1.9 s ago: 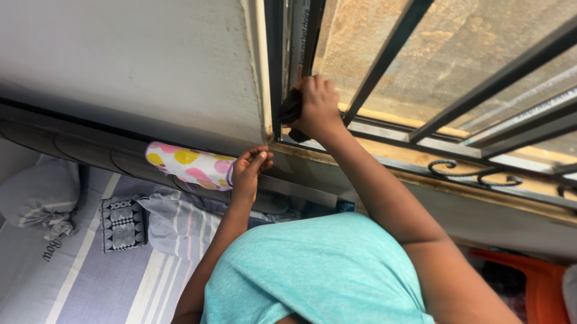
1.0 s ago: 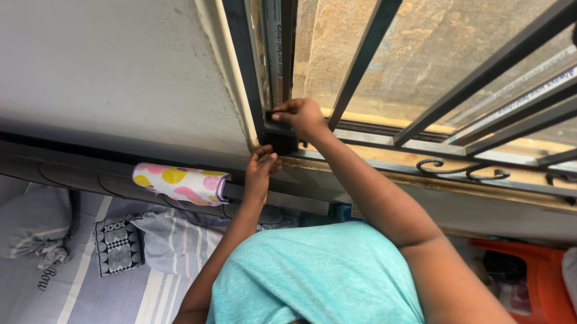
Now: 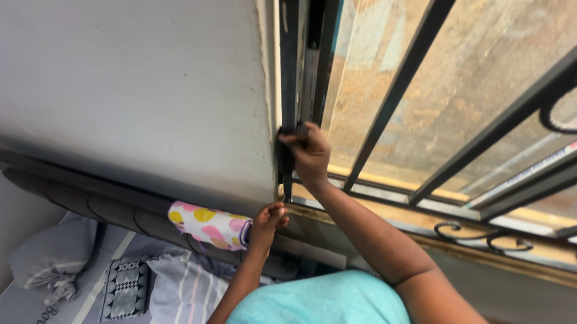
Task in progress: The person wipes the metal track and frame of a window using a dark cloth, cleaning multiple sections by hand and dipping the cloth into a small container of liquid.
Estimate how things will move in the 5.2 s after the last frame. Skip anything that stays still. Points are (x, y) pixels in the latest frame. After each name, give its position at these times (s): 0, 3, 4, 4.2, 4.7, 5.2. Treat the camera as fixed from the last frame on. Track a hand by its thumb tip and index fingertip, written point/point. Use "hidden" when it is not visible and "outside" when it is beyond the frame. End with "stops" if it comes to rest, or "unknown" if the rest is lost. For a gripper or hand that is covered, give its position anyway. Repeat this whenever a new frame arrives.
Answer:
dark cloth: (287, 151) outside (284, 71) (282, 139) (296, 186) (310, 192)
left hand: (282, 209)/(283, 205) (287, 187)/(287, 184) (296, 205)/(298, 202) (294, 207)/(297, 205) (297, 207)/(299, 205) (286, 210)/(289, 207)

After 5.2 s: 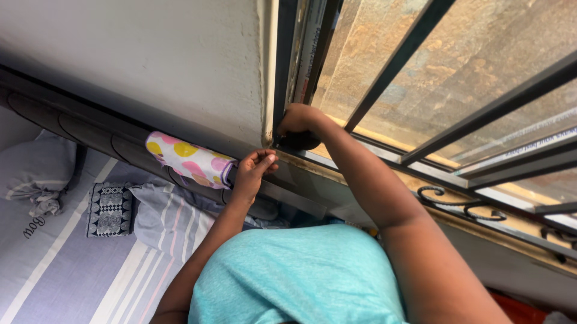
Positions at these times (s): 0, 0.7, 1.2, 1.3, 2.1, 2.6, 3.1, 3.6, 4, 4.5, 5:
dark cloth: (300, 140) (316, 131) (290, 116) (301, 117) (313, 162) (332, 150) (301, 146) (327, 145) (296, 130) (293, 128) (273, 129)
left hand: (271, 156)/(275, 153) (286, 153)/(289, 151) (302, 144)/(308, 132) (313, 144)/(320, 127) (330, 149)/(325, 145) (340, 133)/(339, 124) (291, 126)/(299, 109) (319, 141)/(326, 120) (276, 144)/(275, 133) (276, 143)/(273, 135) (271, 154)/(258, 135)
right hand: (282, 132)/(286, 128) (319, 142)/(328, 124) (289, 145)/(291, 125) (302, 159)/(301, 136) (347, 152)/(353, 148) (346, 150)/(349, 146) (348, 151)/(348, 141) (344, 148)/(348, 143) (343, 148)/(348, 143) (304, 157)/(315, 144) (274, 126)/(283, 113)

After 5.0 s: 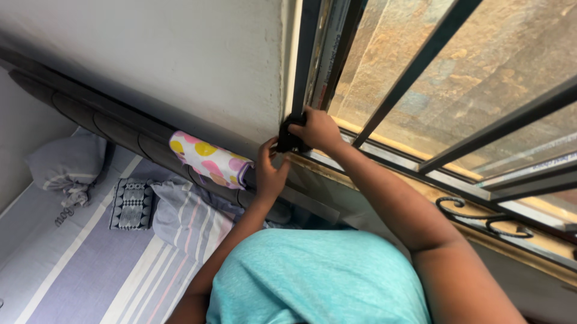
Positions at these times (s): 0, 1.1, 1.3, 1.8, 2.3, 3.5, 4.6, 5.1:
dark cloth: (291, 133) (301, 60) outside outside outside outside (332, 130) (338, 157)
left hand: (288, 157)/(276, 138) (265, 144)/(265, 137) (267, 143)/(268, 137) (283, 139)/(285, 133) (288, 136)/(291, 129) (291, 141)/(293, 135) (278, 155)/(281, 151) (286, 156)/(288, 152)
right hand: (292, 130)/(302, 118) (298, 39)/(311, 18) outside outside outside outside (316, 141)/(322, 118) (327, 170)/(323, 148)

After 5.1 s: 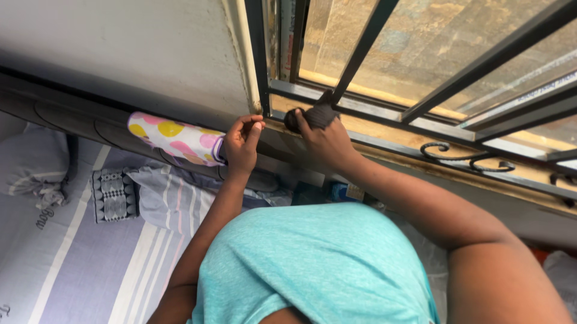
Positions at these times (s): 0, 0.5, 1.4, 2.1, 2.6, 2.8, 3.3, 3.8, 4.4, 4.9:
dark cloth: (316, 116) (296, 109) (310, 123) (385, 144) (396, 146) (417, 153) (423, 159) (464, 172) (441, 168) (489, 182)
left hand: (258, 123)/(260, 118) (250, 130)/(252, 124) (272, 124)/(273, 120) (336, 149)/(337, 145) (380, 158)/(381, 154) (394, 146)/(393, 143) (404, 143)/(403, 141) (434, 153)/(430, 143) (434, 154)/(432, 150) (434, 155)/(431, 149)
right hand: (306, 132)/(298, 107) (270, 119)/(276, 104) (311, 132)/(304, 112) (384, 155)/(381, 135) (396, 160)/(395, 139) (416, 166)/(412, 146) (432, 176)/(425, 169) (460, 176)/(466, 169) (444, 171)/(447, 165) (495, 189)/(499, 182)

